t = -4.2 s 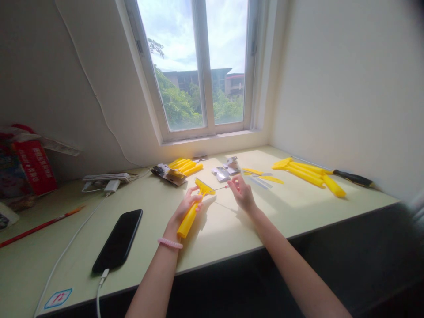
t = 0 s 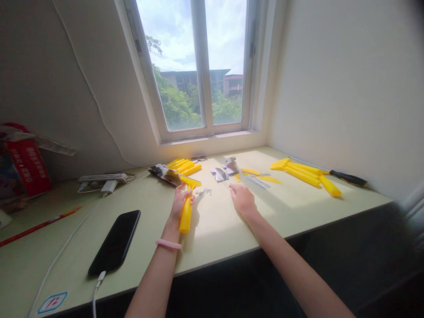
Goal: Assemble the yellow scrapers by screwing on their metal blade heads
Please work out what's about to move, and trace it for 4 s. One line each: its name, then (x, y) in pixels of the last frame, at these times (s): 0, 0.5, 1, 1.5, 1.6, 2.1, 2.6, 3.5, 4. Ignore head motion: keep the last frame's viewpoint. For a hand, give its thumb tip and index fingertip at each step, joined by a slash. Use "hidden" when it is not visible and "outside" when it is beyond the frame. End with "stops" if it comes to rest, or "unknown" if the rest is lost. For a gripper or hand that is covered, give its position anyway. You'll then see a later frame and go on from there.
yellow scraper with blade: (187, 206) (186, 205) (184, 204) (188, 208) (190, 209) (194, 215) (195, 215) (193, 211) (194, 211)
left hand: (193, 191)/(187, 182) (191, 191)/(183, 185) (187, 191)/(182, 182) (195, 193)/(191, 183) (198, 194)/(196, 184) (207, 201)/(206, 190) (207, 202)/(208, 191) (202, 197)/(200, 186) (203, 199)/(201, 188)
right hand: (233, 189)/(229, 189) (206, 195)/(203, 194) (203, 194)/(202, 196) (212, 185)/(210, 188) (212, 182)/(211, 186) (208, 186)/(209, 189) (209, 186)/(209, 189) (237, 182)/(238, 186) (232, 180)/(231, 179)

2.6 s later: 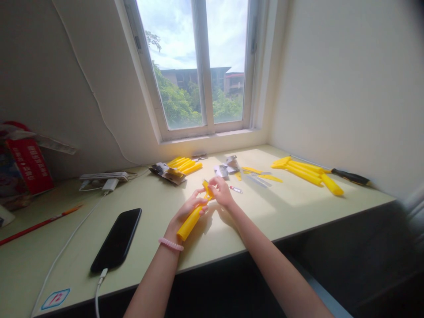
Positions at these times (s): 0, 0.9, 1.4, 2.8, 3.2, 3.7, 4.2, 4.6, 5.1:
small screwdriver: (233, 188) (232, 188) (225, 179) (225, 184) stops
left hand: (208, 201)/(208, 189) (203, 196)/(201, 185) (204, 197)/(201, 186) (206, 200)/(205, 188) stops
right hand: (210, 185)/(210, 188) (237, 181)/(239, 184) (233, 178)/(232, 177) (228, 181)/(229, 180) (231, 181)/(230, 182) stops

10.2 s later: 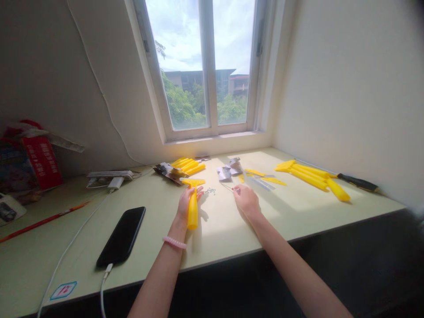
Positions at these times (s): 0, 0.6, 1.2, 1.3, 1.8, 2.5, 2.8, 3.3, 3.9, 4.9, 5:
yellow scraper with blade: (196, 205) (194, 200) (194, 189) (192, 188) (195, 188) (201, 189) (216, 202) (224, 204) (214, 190) (220, 187) (220, 186)
black and white card sleeve: (225, 174) (223, 173) (225, 173) (228, 170) (223, 191) (223, 191) (214, 196) (215, 196) (204, 189) stops
right hand: (236, 190)/(234, 190) (222, 178)/(221, 178) (236, 172)/(236, 166) (237, 175)/(238, 166) (228, 182)/(227, 185) (224, 184)/(225, 189) (221, 187)/(223, 189) (223, 188)/(225, 191) (220, 198)/(211, 184) (236, 191)/(225, 183) (236, 190)/(225, 183)

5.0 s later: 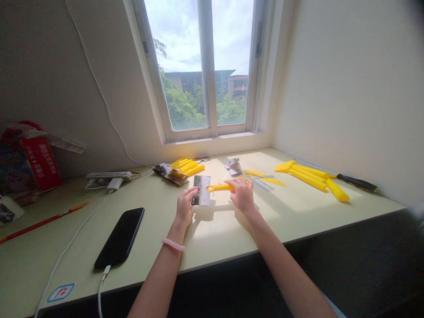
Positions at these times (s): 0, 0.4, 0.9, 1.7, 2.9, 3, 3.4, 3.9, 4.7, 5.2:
yellow scraper with blade: (219, 187) (204, 166) (189, 179) (184, 170) stops
black and white card sleeve: (201, 190) (191, 173) (180, 182) (169, 170) (174, 179) stops
yellow scraper handle: (303, 177) (303, 177) (303, 177) (299, 174) (207, 192) (200, 200) (198, 216) stops
metal blade strip: (264, 185) (264, 185) (264, 185) (264, 185) (264, 185) (264, 185) hidden hidden (241, 177) (216, 171)
left hand: (197, 192)/(199, 188) (191, 175)/(189, 171) (184, 187)/(178, 181) (176, 182)/(182, 177) (201, 181)/(206, 183) (192, 184)/(199, 190) (196, 187)/(198, 194) (199, 191)/(200, 196) (201, 192)/(202, 197) (209, 194)/(207, 196)
right hand: (235, 191)/(224, 183) (236, 187)/(236, 172) (230, 191)/(226, 186) (304, 180)/(305, 179) (206, 210)/(207, 204) (201, 214)/(203, 214) (257, 184)/(256, 185) (259, 188)/(254, 187) (239, 170)/(239, 174) (219, 179)/(218, 180)

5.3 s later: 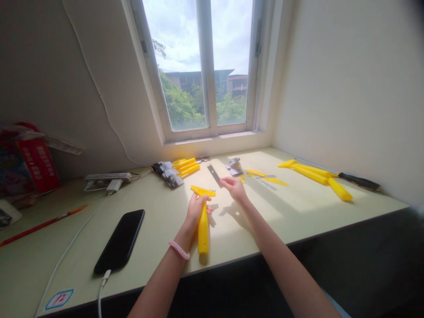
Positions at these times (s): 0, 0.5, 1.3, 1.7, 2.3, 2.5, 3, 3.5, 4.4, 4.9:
yellow scraper handle: (203, 219) (203, 223) (200, 226) (199, 224) (199, 226) (199, 226) (200, 227) (200, 225) (200, 225) (203, 227)
metal blade strip: (215, 176) (207, 191) (201, 193) (196, 193) (200, 192) (202, 193) (201, 192) hidden hidden hidden
yellow clamp plate: (242, 178) (242, 178) (242, 178) (242, 178) (243, 182) (244, 182) (213, 176) (201, 189) (200, 194) (199, 197)
left hand: (211, 195)/(208, 195) (214, 195)/(214, 195) (199, 191)/(200, 197) (193, 192)/(195, 196) (198, 192)/(198, 196) (198, 192)/(199, 196) (199, 191)/(200, 196) (198, 190)/(200, 195) (191, 189)/(201, 193) (189, 194)/(193, 194)
right hand: (218, 181)/(220, 184) (213, 195)/(214, 195) (225, 186)/(223, 188) (231, 188)/(227, 185) (247, 183)/(247, 184) (248, 185)/(246, 186) (221, 177)/(222, 169) (207, 192)/(208, 191) (205, 195)/(206, 194) (205, 198)/(205, 196)

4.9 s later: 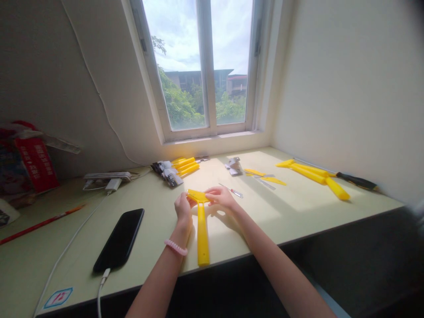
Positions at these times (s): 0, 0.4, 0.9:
left hand: (188, 193)/(192, 194) (194, 188)/(199, 190) (202, 192)/(202, 195)

